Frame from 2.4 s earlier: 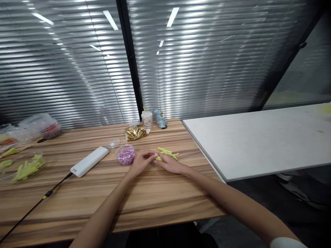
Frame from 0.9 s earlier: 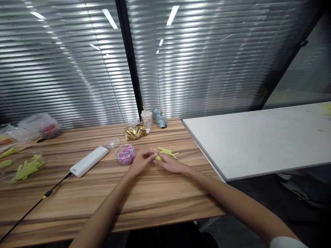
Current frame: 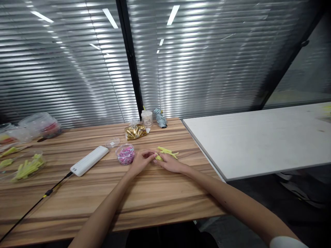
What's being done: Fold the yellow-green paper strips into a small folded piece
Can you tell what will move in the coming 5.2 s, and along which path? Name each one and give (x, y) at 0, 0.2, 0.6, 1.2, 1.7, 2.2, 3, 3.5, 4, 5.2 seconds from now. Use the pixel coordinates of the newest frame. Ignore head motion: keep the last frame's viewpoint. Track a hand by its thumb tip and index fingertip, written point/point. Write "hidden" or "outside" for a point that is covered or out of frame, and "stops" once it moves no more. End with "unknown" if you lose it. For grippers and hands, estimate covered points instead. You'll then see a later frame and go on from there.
folded yellow-green paper piece: (159, 158) (159, 158) (159, 158) (159, 158) (159, 158) (156, 155) (155, 155) (155, 156) (157, 155) (157, 151)
left hand: (157, 155)/(159, 155) (157, 155)/(158, 154) (157, 155)/(158, 154) (155, 156)/(157, 153) (155, 155)/(157, 153) (154, 153)/(154, 152) (154, 158)/(155, 159) (153, 155)/(155, 155) (155, 157)/(156, 157) (156, 154)/(155, 160)
right hand: (155, 161)/(150, 156) (155, 161)/(150, 156) (154, 161)/(150, 156) (154, 160)/(150, 156) (154, 160)/(151, 158) (157, 159)/(153, 153) (160, 160)/(157, 159) (160, 159)/(156, 157) (161, 158)/(158, 158) (161, 150)/(159, 155)

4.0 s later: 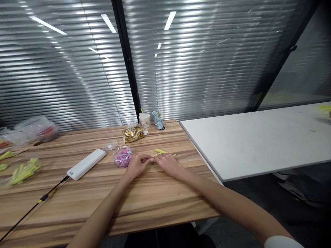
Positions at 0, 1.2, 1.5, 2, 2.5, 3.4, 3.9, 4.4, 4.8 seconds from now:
folded yellow-green paper piece: (154, 157) (154, 153) (153, 154) (151, 158) (153, 156) (155, 151) (155, 150) (156, 153) (154, 149)
loose yellow-green paper strips: (162, 152) (162, 152) (162, 152) (162, 152) hidden hidden (155, 156) stops
left hand: (152, 160)/(153, 159) (153, 156)/(152, 163) (151, 154)/(151, 160) (150, 153)/(154, 161) (146, 150)/(153, 154) (150, 153)/(158, 153) (150, 154)/(151, 150) (152, 155)/(153, 154) (148, 152)/(147, 151)
right hand: (159, 160)/(156, 160) (158, 152)/(156, 157) (157, 154)/(155, 159) (157, 160)/(156, 161) (159, 156)/(157, 155) (161, 155)/(159, 154) (161, 152)/(159, 153) (157, 156)/(156, 152) (161, 150)/(158, 146)

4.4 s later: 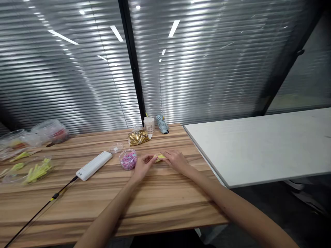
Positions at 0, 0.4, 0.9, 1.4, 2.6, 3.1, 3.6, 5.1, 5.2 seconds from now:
folded yellow-green paper piece: (160, 156) (159, 152) (159, 156) (158, 156) (160, 157) (159, 156) (159, 152) (42, 162) hidden
left hand: (157, 158)/(157, 157) (153, 155)/(152, 154) (155, 158)/(155, 156) (159, 161)/(160, 161) (159, 161)/(162, 159) (159, 161)/(161, 157) (155, 157)/(157, 157) (39, 162)/(38, 162) (48, 164)/(49, 163)
right hand: (162, 159)/(160, 155) (165, 154)/(163, 150) (164, 155)/(163, 156) (160, 159)/(163, 159) (162, 157)/(164, 159) (163, 157)/(162, 157) (165, 154)/(164, 149) (164, 156)/(160, 153) (164, 157)/(160, 154)

